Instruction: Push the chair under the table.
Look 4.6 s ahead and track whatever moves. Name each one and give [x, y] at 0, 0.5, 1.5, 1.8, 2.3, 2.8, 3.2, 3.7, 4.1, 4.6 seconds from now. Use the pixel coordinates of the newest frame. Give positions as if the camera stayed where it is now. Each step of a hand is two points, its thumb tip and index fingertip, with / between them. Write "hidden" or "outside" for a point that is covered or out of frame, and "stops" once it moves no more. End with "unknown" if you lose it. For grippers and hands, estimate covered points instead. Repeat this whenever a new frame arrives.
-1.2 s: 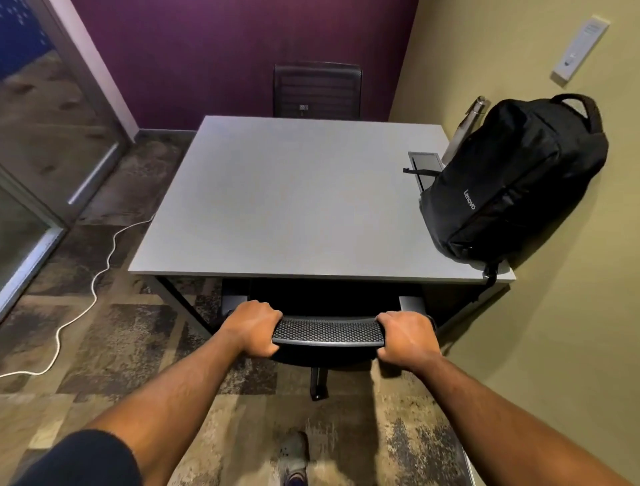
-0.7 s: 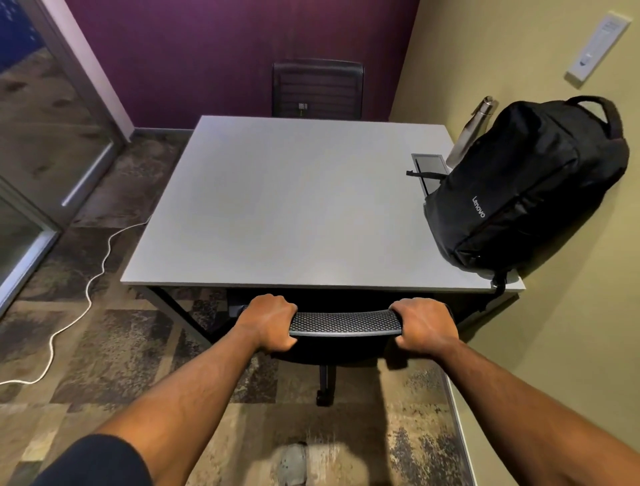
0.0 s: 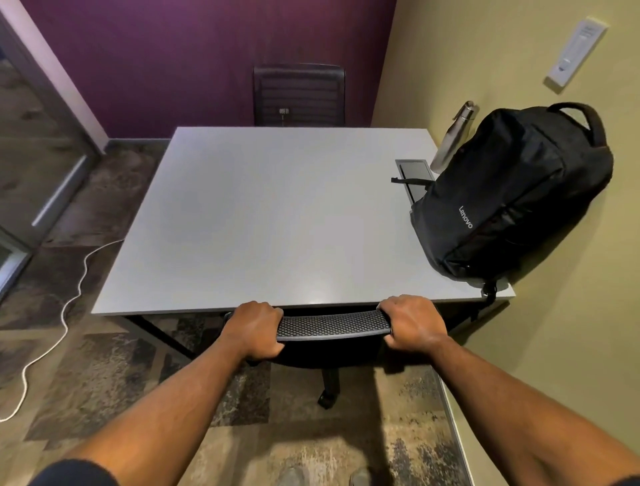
black mesh-back office chair: [332, 334] [330, 349] [331, 328] [331, 347] [344, 380] [338, 392] [325, 349] [305, 338] [301, 338] [306, 340]
left hand: [278, 343]/[275, 329] [280, 355]/[283, 331] [278, 335]/[273, 322] [280, 355]/[272, 339] [295, 399]/[279, 379] [284, 415]/[266, 396] [273, 364]/[260, 349] [254, 348]/[247, 333] [250, 345]/[253, 324] [269, 351]/[256, 317]
right hand: [383, 334]/[381, 314] [381, 354]/[378, 327] [381, 326]/[384, 309] [383, 352]/[385, 332] [402, 379]/[394, 351] [394, 390]/[387, 359] [376, 352]/[376, 327] [354, 345]/[357, 323] [350, 341]/[348, 310] [340, 343]/[353, 309]

